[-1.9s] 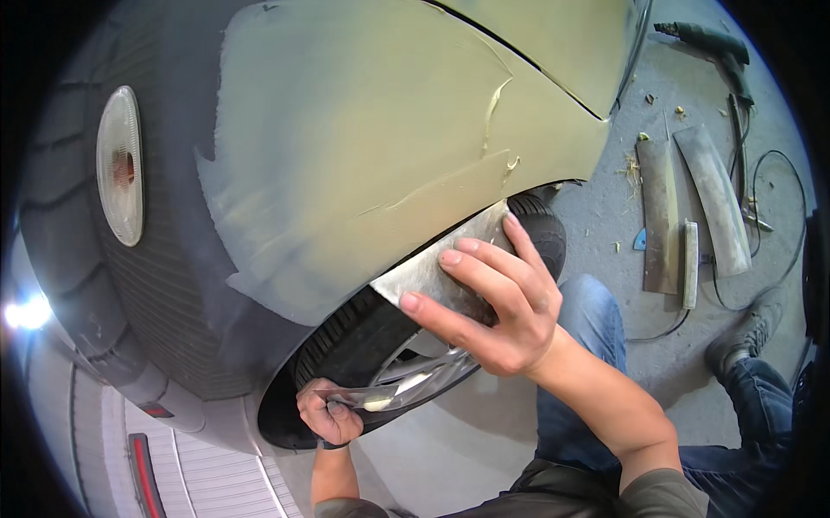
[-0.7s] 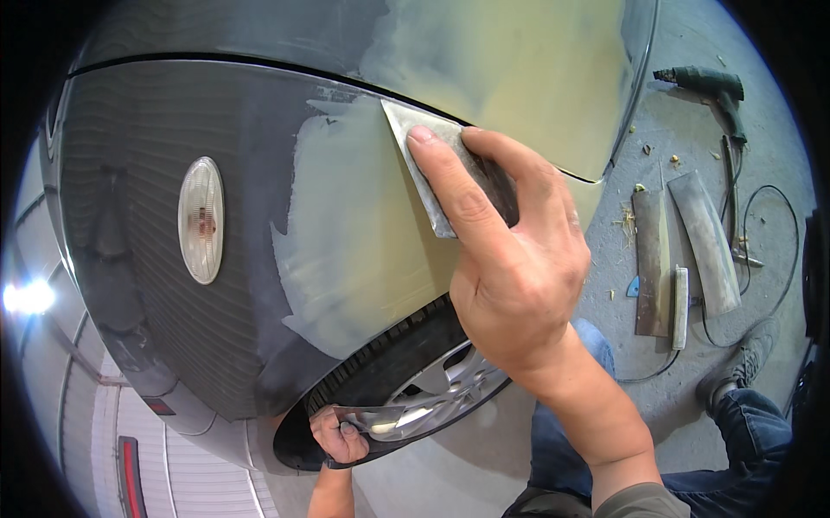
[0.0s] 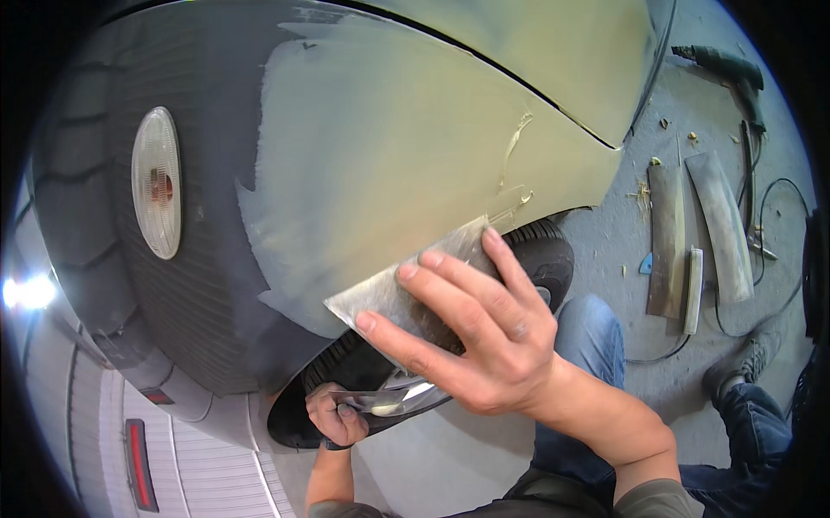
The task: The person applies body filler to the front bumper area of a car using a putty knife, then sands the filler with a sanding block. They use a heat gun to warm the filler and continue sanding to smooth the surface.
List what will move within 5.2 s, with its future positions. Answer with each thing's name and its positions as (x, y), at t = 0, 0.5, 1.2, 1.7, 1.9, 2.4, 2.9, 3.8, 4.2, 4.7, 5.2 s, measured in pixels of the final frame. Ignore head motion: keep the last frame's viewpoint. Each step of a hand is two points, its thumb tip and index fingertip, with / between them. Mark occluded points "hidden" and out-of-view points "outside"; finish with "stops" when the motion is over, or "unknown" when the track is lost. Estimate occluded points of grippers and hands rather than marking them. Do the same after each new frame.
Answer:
small gray filler spreader: (421, 287) (538, 191) (476, 199) (489, 274) (483, 250) (499, 272) (498, 130) (463, 298) (547, 315) (594, 387) (790, 214)
wide steel plate with filler: (383, 399) (373, 398) (367, 403) (364, 404) (363, 404) (360, 400) (364, 399) (359, 396) (494, 373) (597, 281) (595, 286)
left hand: (352, 409)/(343, 394) (347, 410)/(341, 392) (345, 409)/(336, 399) (342, 409)/(332, 400) (341, 410)/(329, 399) (343, 409)/(329, 396) (347, 408)/(339, 396) (345, 407)/(331, 388) (464, 399)/(489, 369) (569, 327)/(595, 312) (562, 285)/(586, 297)
right hand: (415, 336)/(376, 309) (551, 231)/(520, 165) (481, 235)/(444, 188) (467, 308)/(455, 299) (462, 279)/(445, 266) (480, 295)/(463, 281) (512, 176)/(471, 101) (463, 336)/(436, 313) (578, 345)/(543, 324) (612, 431)/(575, 422) unknown

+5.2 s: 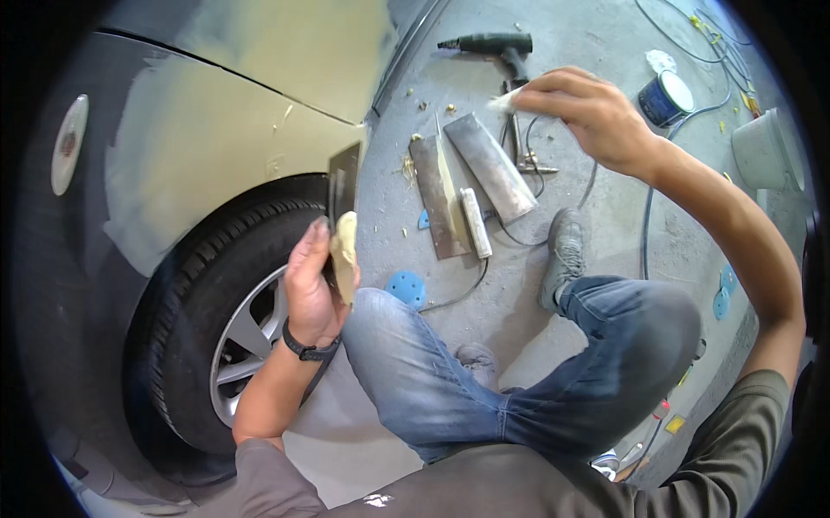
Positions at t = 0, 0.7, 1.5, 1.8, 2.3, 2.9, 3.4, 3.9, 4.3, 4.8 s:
small gray filler spreader: (508, 100) (500, 178) (554, 438) (495, 464) (418, 334) (292, 142) (275, 143) (264, 154) (271, 225) (271, 128)
wide steel plate with filler: (344, 218) (455, 167) (435, 341) (424, 403) (333, 293) (197, 376) (210, 384) (202, 387) (203, 403) (206, 401)
left hand: (316, 225)/(339, 229) (420, 165)/(445, 169) (387, 358)/(402, 327) (391, 430)/(404, 393) (312, 333)/(304, 298) (206, 396)/(167, 364) (195, 396)/(161, 366) (202, 404)/(170, 365) (216, 415)/(162, 383) (207, 413)/(165, 378)
right hand: (553, 102)/(514, 97) (512, 157)/(502, 114) (586, 425)/(584, 432) (535, 452)/(487, 496) (458, 363)/(408, 368) (298, 171)/(271, 129) (277, 174)/(252, 132) (272, 182)/(244, 147) (270, 254)/(246, 228) (289, 158)/(255, 112)

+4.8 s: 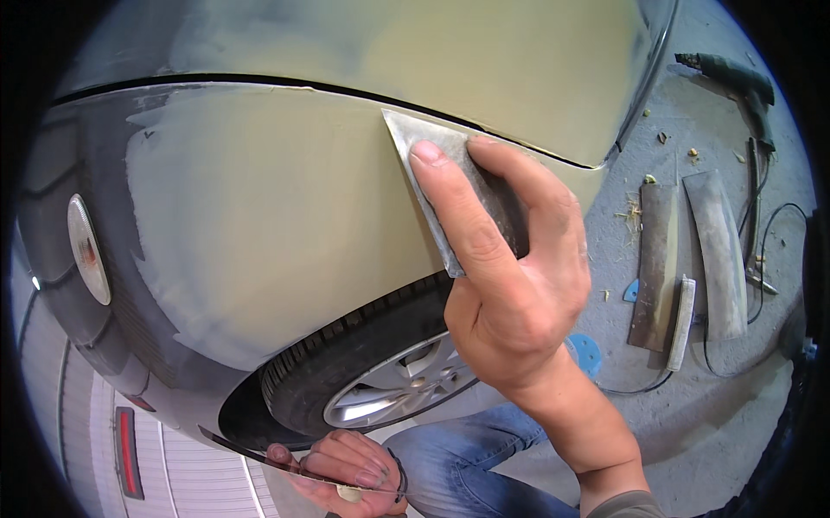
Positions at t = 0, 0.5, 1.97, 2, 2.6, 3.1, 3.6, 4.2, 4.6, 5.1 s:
small gray filler spreader: (460, 184) (417, 295) (450, 182) (448, 184) (431, 317) (512, 193) (470, 263) (471, 272) (495, 212) (474, 194)
left hand: (297, 485)/(265, 435) (315, 499)/(259, 440) (296, 479)/(272, 429) (296, 478)/(270, 430) (315, 500)/(264, 437) (304, 486)/(258, 428) (324, 494)/(262, 431) (343, 499)/(257, 431) (305, 477)/(261, 426) (312, 481)/(258, 425)
right hand: (488, 233)/(426, 157) (402, 322)/(370, 306) (473, 228)/(418, 156) (469, 228)/(416, 159) (428, 352)/(401, 327) (529, 238)/(494, 175) (454, 288)/(438, 267) (454, 297)/(438, 278) (503, 248)/(481, 200) (487, 237)/(456, 181)

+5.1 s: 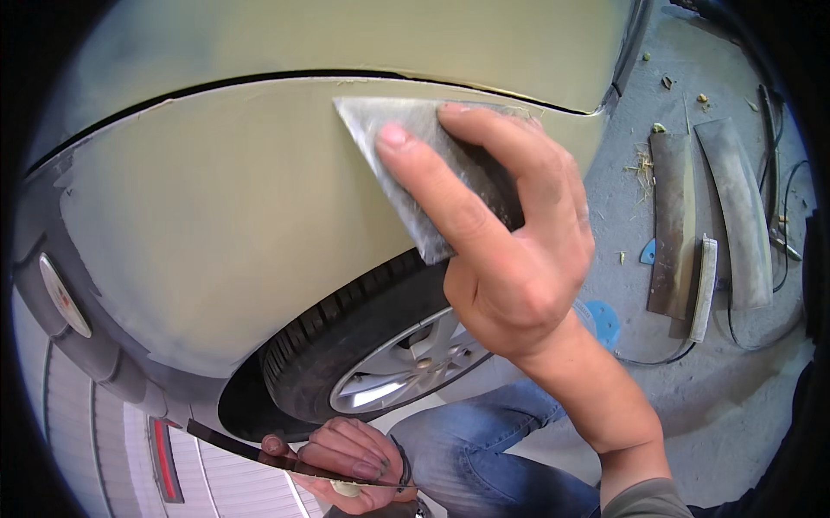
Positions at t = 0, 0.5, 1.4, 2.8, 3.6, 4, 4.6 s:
small gray filler spreader: (428, 162) (436, 287) (398, 182) (351, 265) (479, 158) (453, 230) (466, 242)
left hand: (303, 481)/(250, 427) (316, 489)/(254, 434) (299, 479)/(258, 427) (299, 475)/(273, 424) (301, 477)/(258, 424) (311, 477)/(256, 421) (320, 477)/(255, 419)
right hand: (455, 210)/(398, 150) (442, 323)/(411, 304) (414, 231)/(360, 173) (358, 303)/(303, 264) (507, 203)/(454, 137) (458, 267)/(422, 237) (452, 269)/(433, 255)

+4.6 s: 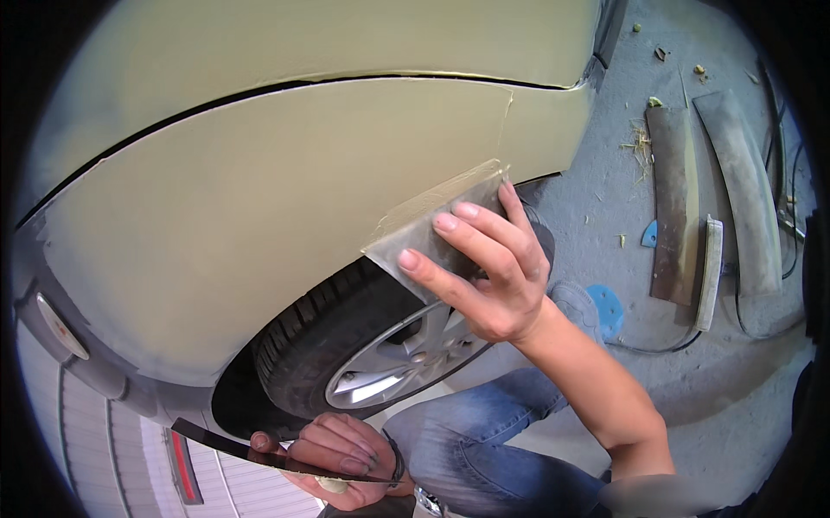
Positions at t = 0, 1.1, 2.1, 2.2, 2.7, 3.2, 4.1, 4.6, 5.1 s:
small gray filler spreader: (438, 240) (417, 261) (470, 193) (463, 217) (469, 212) (483, 145) (517, 224) (520, 132) (491, 209)
wide steel plate with filler: (283, 462) (285, 457) (284, 450) (284, 450) (281, 451) (287, 451) (288, 452) (289, 443) (292, 443)
left hand: (305, 478)/(244, 424) (303, 473)/(250, 420) (302, 470)/(238, 413) (303, 471)/(239, 414) (299, 468)/(239, 411) (284, 462)/(237, 411) (293, 464)/(238, 413) (287, 451)/(244, 402) (294, 456)/(246, 404)
right hand: (427, 267)/(400, 257) (421, 294)/(385, 277) (476, 228)/(441, 192) (463, 248)/(434, 222) (470, 250)/(446, 224) (503, 187)/(462, 131) (518, 255)/(491, 223) (543, 167)/(503, 117) (498, 237)/(468, 218)

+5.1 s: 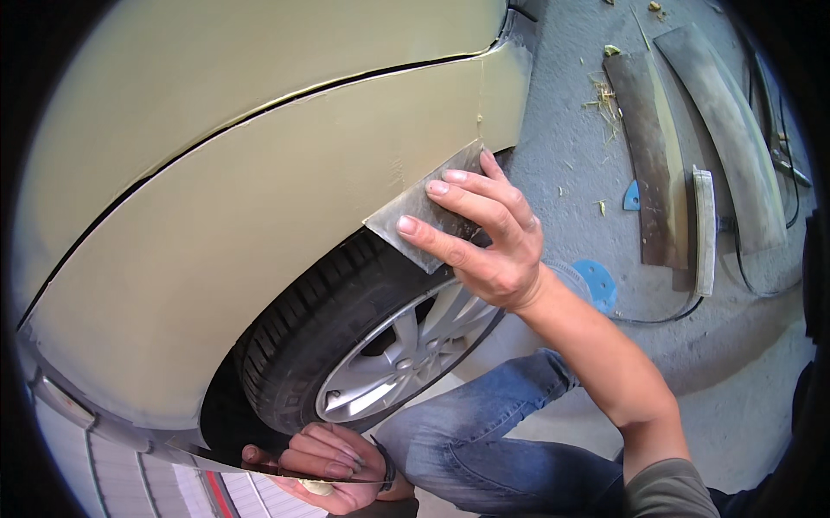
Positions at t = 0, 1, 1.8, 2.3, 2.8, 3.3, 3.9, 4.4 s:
small gray filler spreader: (428, 211) (395, 136) (499, 186) (456, 112) (452, 202) (453, 198) (449, 115) (460, 206)
right hand: (444, 238)/(401, 228) (445, 174)/(357, 135) (506, 209)/(467, 185) (484, 137)/(424, 109) (458, 232)/(424, 216) (459, 225)/(423, 207) (481, 148)/(420, 110) (479, 231)/(440, 218)

